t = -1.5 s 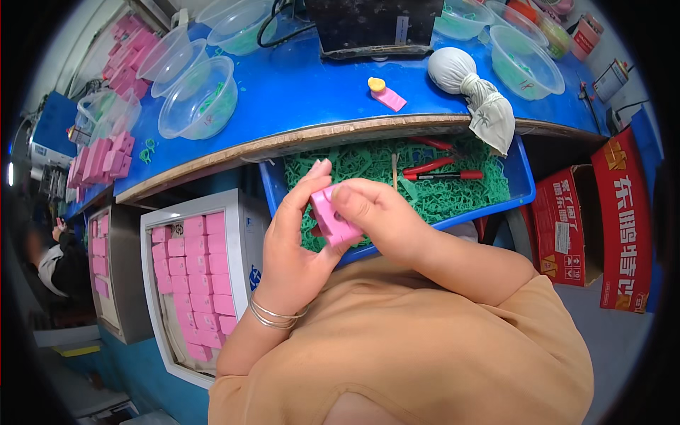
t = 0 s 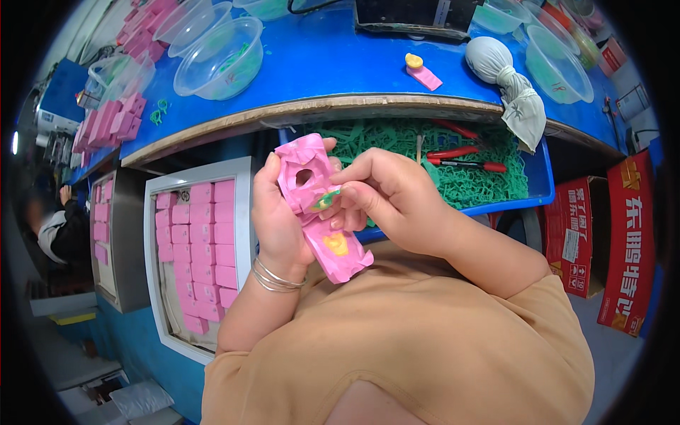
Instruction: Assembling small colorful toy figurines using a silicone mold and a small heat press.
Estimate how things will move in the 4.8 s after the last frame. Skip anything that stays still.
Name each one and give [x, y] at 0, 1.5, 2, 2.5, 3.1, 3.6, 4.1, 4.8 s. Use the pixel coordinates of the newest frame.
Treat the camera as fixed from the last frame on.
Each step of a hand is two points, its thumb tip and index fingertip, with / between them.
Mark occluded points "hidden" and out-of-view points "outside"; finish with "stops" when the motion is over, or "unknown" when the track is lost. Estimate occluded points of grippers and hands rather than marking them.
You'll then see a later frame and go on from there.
pink silicone mold: [321, 207] [322, 180] [333, 192] [334, 193] [332, 190] [348, 231] [357, 237] [370, 237]
green molded ring piece: [326, 200] [327, 184] [328, 190] [330, 196] [334, 192] [373, 132] [345, 175] [342, 194]
left hand: [271, 153]/[326, 143] [301, 147]/[323, 138] [275, 148]/[323, 134] [273, 148]/[332, 140] [268, 147]/[327, 137] [350, 225]/[356, 187] [352, 194]/[355, 169] [362, 205]/[359, 196]
right hand: [344, 197]/[340, 190] [355, 172]/[359, 134] [342, 206]/[340, 196] [346, 202]/[350, 196] [356, 192]/[350, 180] [410, 143]/[380, 126] [380, 186]/[367, 146] [386, 166]/[380, 140]

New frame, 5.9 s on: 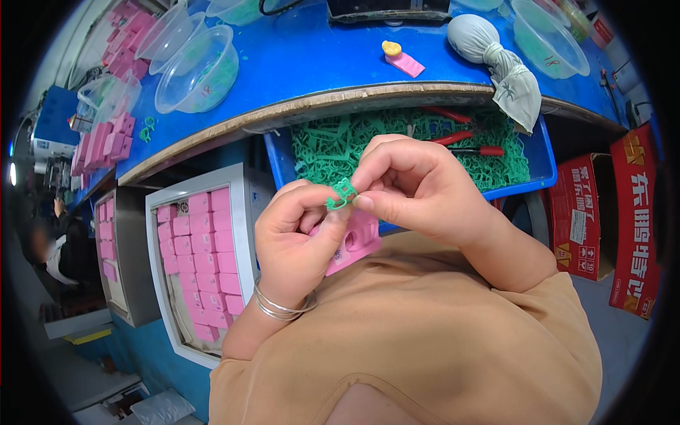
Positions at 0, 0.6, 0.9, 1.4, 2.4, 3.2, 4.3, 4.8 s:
pink silicone mold: [354, 240] [349, 236] [354, 244] [354, 234] [295, 184] [329, 184] [371, 205] [358, 200]
green molded ring piece: [341, 194] [349, 199] [320, 172] hidden hidden hidden hidden hidden
pink mold insert with yellow tip: [402, 60] [402, 60] [402, 60] [402, 60] [398, 62] [415, 114] [397, 172] [421, 148]
left hand: [347, 207]/[340, 197] [346, 207]/[339, 200] [327, 195]/[321, 185] outside [307, 186]/[292, 150] [348, 191]/[335, 159] [381, 208]/[374, 178] [368, 203]/[357, 171]
right hand: [362, 202]/[355, 194] [367, 213]/[359, 196] [355, 171]/[343, 166] [344, 200]/[329, 223] [392, 82]/[415, 65] [416, 106]/[413, 105] [363, 184]/[378, 165] [410, 102]/[400, 140]

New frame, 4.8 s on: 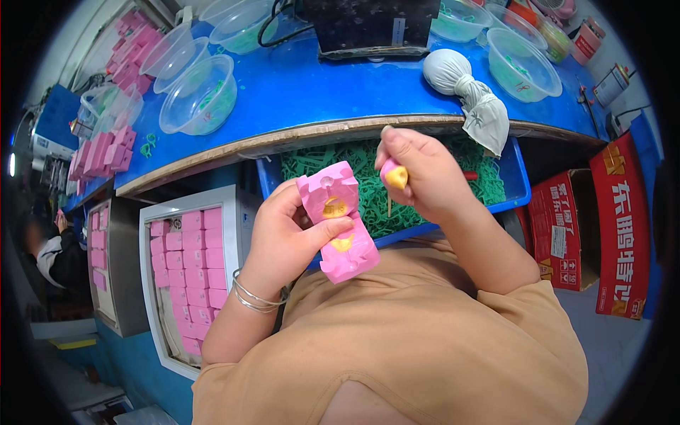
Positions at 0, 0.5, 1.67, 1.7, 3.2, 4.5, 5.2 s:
pink silicone mold: [338, 221] [344, 219] [297, 200] [294, 200] [316, 224] [347, 232] [332, 214]
pink mold insert with yellow tip: [394, 174] [360, 211] [378, 87] [378, 87] [378, 87] [378, 87] [344, 120]
knotted white cloth pouch: [467, 95] [467, 95] [467, 95] [467, 95] [450, 79] [453, 94] [453, 94]
left hand: [346, 224]/[337, 195] [355, 231]/[352, 205] [301, 185]/[301, 163] [284, 174]/[297, 160] [248, 165]/[340, 147] [348, 226]/[344, 196] [306, 217]/[311, 188]
right hand: [383, 134]/[375, 167] [361, 212]/[353, 200] [338, 241]/[340, 218] [337, 254]/[339, 231] [442, 111]/[446, 77] [365, 210]/[358, 186] [373, 123]/[377, 116]

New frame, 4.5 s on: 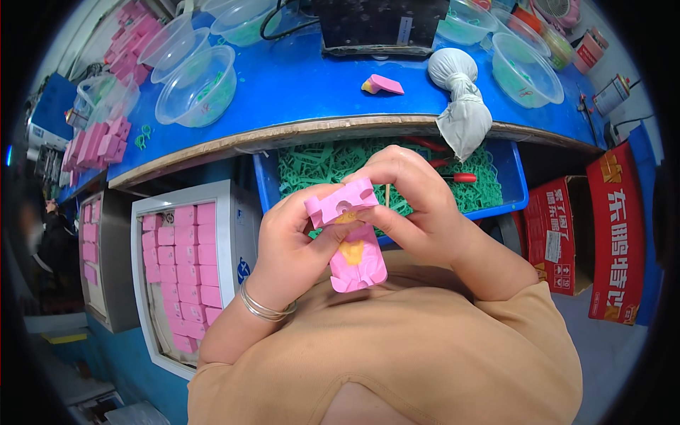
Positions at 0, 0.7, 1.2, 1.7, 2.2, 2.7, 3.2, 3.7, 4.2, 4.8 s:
pink silicone mold: [348, 232] [332, 213] [336, 226] [354, 246] [354, 224] [346, 233] [351, 223] [348, 213] [342, 200] [347, 212]
pink mold insert with yellow tip: [382, 85] [348, 117] [340, 199] hidden hidden hidden hidden hidden hidden hidden
left hand: [348, 225]/[345, 194] [305, 215]/[312, 185] [309, 221]/[326, 187] [360, 246]/[347, 224] [339, 217]/[330, 201] [334, 203]/[332, 192] [335, 211]/[339, 182] [339, 208]/[336, 166] [327, 204]/[335, 157] [349, 233]/[355, 183]
right hand: [368, 210]/[363, 184] [378, 121]/[382, 115] [369, 215]/[367, 200] [329, 179]/[350, 192] [333, 227]/[350, 196] [338, 239]/[334, 223] [339, 231]/[340, 222] [356, 206]/[351, 178] [360, 206]/[352, 180] [354, 240]/[348, 194]

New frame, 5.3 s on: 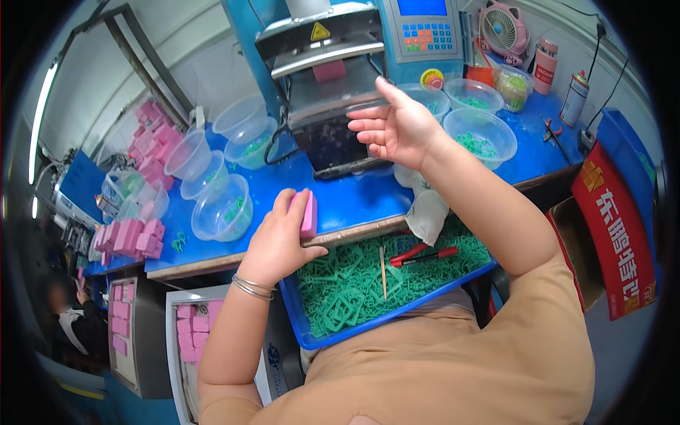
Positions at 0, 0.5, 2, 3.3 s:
pink silicone mold: [307, 214] [265, 199] [345, 123] hidden
clear plastic plate: [345, 93] [359, 212] [362, 194] [332, 94]
pink silicone mold: [329, 71] [351, 156] hidden [320, 215]
left hand: [321, 250]/[303, 193] [307, 229]/[239, 163] [312, 216]/[294, 189] [337, 242]/[318, 184]
right hand: [377, 85]/[352, 113] [399, 221]/[355, 211] [423, 214]/[370, 200] [369, 86]/[356, 112]

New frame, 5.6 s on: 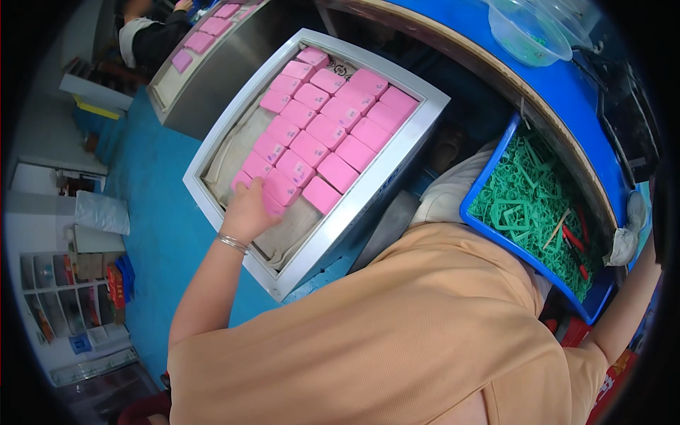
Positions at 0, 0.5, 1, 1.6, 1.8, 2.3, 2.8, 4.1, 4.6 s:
pink silicone mold: [271, 204] [275, 214] [302, 203] stops
pink silicone mold: [327, 81] [327, 81] [327, 81] [329, 65] [437, 99] [535, 205] [570, 232] [562, 219] [541, 197]
pink mold insert with yellow tip: hidden hidden hidden hidden hidden hidden hidden [611, 227] [613, 190]
left hand: [276, 223]/[259, 181] [270, 218]/[266, 183] [282, 145]/[271, 122] [339, 79]/[323, 64] [442, 112]/[444, 83] [544, 254]/[548, 202] [575, 247]/[572, 214] [557, 199]/[556, 186] [537, 201]/[528, 169]

